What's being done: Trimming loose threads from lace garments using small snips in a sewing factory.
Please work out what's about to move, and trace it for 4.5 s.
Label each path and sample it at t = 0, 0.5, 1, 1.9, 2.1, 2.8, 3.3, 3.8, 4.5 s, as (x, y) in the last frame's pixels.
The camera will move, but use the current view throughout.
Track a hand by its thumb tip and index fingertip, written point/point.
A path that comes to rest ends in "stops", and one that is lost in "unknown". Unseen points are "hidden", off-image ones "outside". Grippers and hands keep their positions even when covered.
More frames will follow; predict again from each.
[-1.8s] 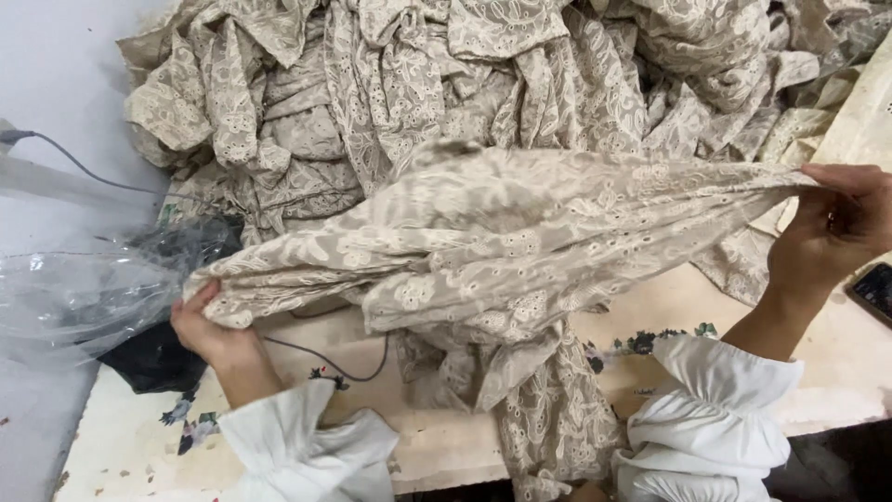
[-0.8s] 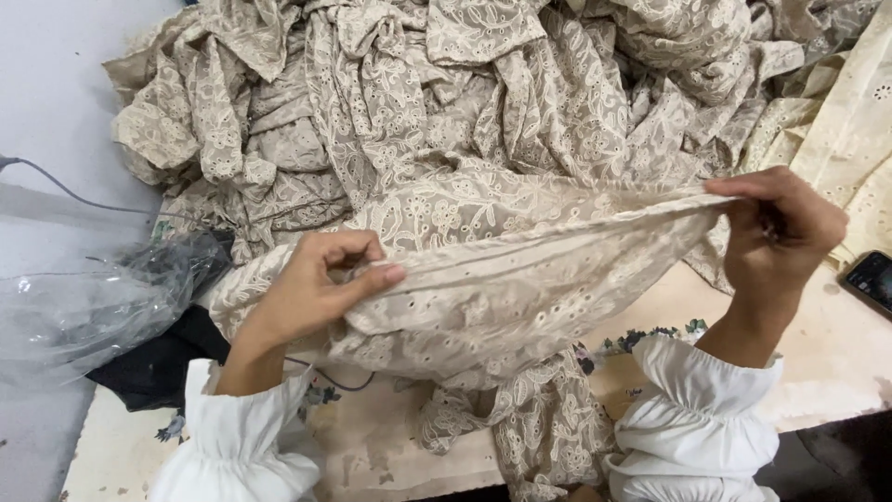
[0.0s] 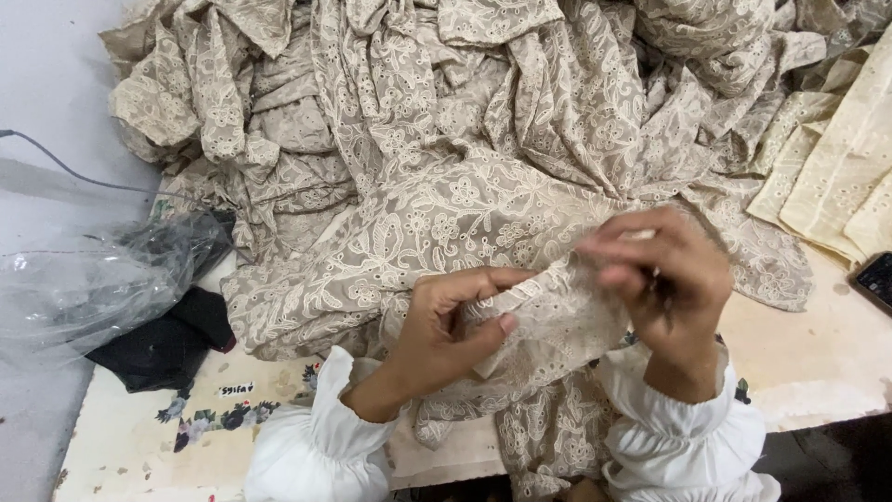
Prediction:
beige embroidered lace garment: (467, 265) (478, 277) (496, 282) (485, 289) (483, 292) (506, 283) (488, 264) (472, 245) (456, 247)
small dark thread snips: (658, 287) (653, 263) (833, 235) (604, 260) (594, 263) (683, 255) (696, 259) (611, 250) (597, 257)
left hand: (512, 317)/(501, 324) (491, 304)/(484, 315) (423, 288)/(426, 290) (461, 273)/(470, 260) (478, 280)/(489, 291) (519, 297)/(507, 250) (572, 323)/(602, 306) (529, 291)/(551, 242) (529, 297)/(546, 240)
right hand: (596, 267)/(591, 245) (614, 266)/(592, 258) (766, 186)/(767, 193) (533, 265)/(534, 262) (534, 254)/(532, 263) (625, 242)/(614, 248) (644, 238)/(627, 243) (611, 255)/(598, 238) (566, 281)/(554, 243)

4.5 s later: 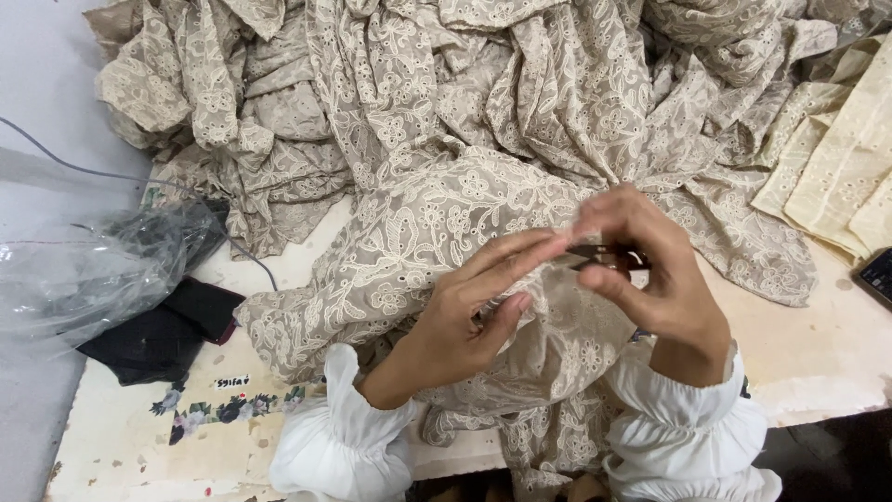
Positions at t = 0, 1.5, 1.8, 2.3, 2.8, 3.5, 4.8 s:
beige embroidered lace garment: (460, 244) (577, 302) (586, 308) (490, 275) (527, 304) (462, 261) (451, 272)
small dark thread snips: (608, 255) hidden outside (700, 257) (826, 260) (561, 293) (610, 377)
left hand: (536, 297)/(556, 238) (524, 308)/(523, 277) (562, 339)/(555, 346) (588, 406)/(592, 361) (470, 268)/(446, 258) (496, 312)/(488, 301) (490, 311)/(475, 313)
right hand: (574, 280)/(562, 240) (891, 231)/(887, 234) outside (639, 252)/(634, 243) (745, 245)/(750, 236) (515, 308)/(512, 286) (566, 399)/(548, 362)

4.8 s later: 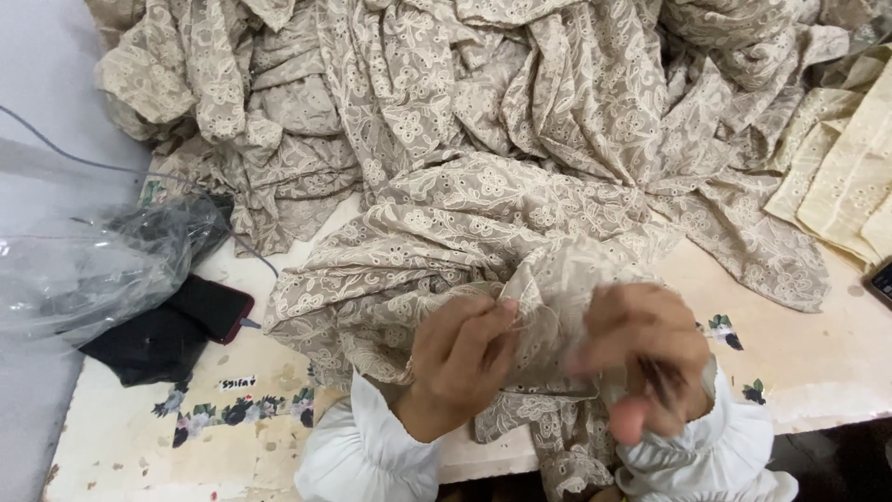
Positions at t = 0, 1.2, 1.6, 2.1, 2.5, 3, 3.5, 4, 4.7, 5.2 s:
beige embroidered lace garment: (481, 272) (476, 273) (476, 272) (476, 272) (480, 258) (468, 253) (472, 260) stops
small dark thread snips: (658, 383) hidden (575, 301) (627, 325) (680, 351) (562, 282) (558, 280) (700, 344) (576, 287) (585, 291)
left hand: (521, 312)/(507, 314) (532, 323)/(517, 349) (518, 325)/(504, 338) (527, 324)/(511, 334) (528, 289)/(530, 293) (516, 287)/(515, 296) (533, 301)/(540, 303) (543, 311)/(548, 313) (527, 308)/(526, 284) (527, 299)/(535, 281)
right hand: (612, 406)/(588, 366) (563, 343)/(567, 333) (558, 306)/(581, 291) (560, 332)/(581, 322) (642, 346)/(614, 359) (552, 289)/(566, 273) (559, 278)/(570, 275) (699, 363)/(666, 327) (568, 296)/(584, 276) (577, 299)/(581, 277)

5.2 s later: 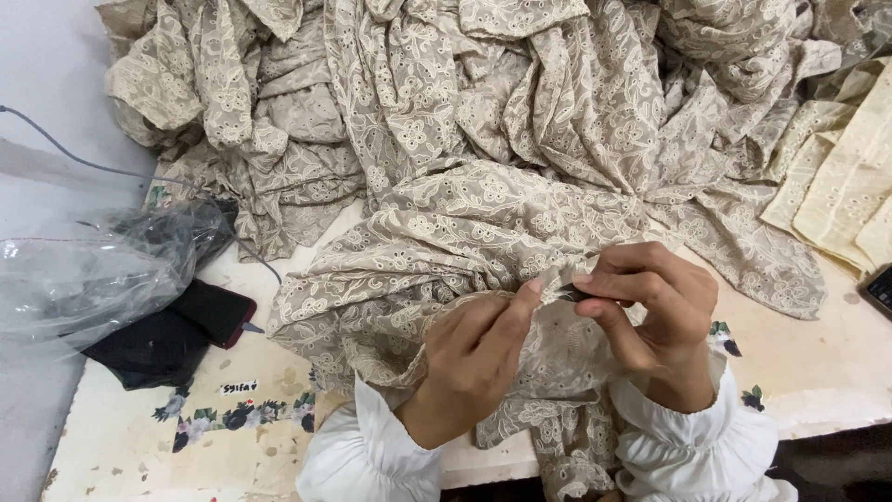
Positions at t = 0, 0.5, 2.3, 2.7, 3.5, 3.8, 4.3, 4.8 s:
beige embroidered lace garment: (481, 265) (481, 265) (528, 306) (513, 326) (553, 303) (541, 332) (530, 337) (541, 347)
small dark thread snips: (585, 294) (593, 298) hidden hidden (773, 245) (648, 291) (754, 227) (740, 207)
left hand: (529, 302)/(537, 284) (522, 296)/(539, 280) (265, 262)/(261, 236) (331, 265)/(337, 265) (329, 216)/(337, 197) (507, 270)/(520, 248) (419, 268)/(397, 278) (431, 279)/(436, 277)

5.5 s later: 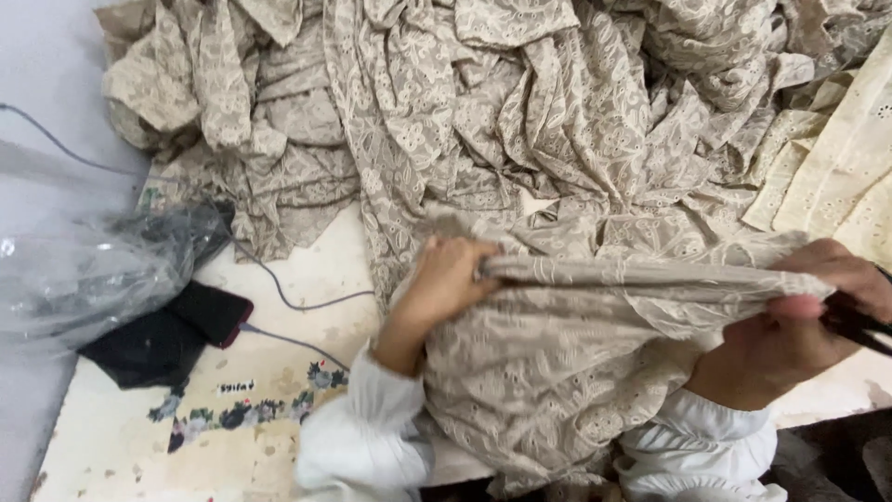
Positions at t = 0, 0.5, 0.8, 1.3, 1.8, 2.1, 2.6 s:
beige embroidered lace garment: (551, 349) (533, 290) (555, 310) (548, 319) (512, 313) (466, 304) (446, 324)
small dark thread snips: (857, 323) (773, 209) (861, 217) (840, 214) (737, 400) (696, 280) (557, 342)
left hand: (499, 281)/(505, 262) (430, 163)/(440, 155) (454, 276)/(453, 267) (412, 256)/(418, 240) (407, 220)/(362, 167) (378, 248)/(332, 180) (275, 285)/(266, 164)
right hand: (783, 305)/(788, 284) (719, 177)/(720, 183) (804, 181)/(802, 190) (777, 183)/(790, 187) (678, 423)/(630, 400) (639, 287)/(625, 239) (534, 364)/(537, 316)

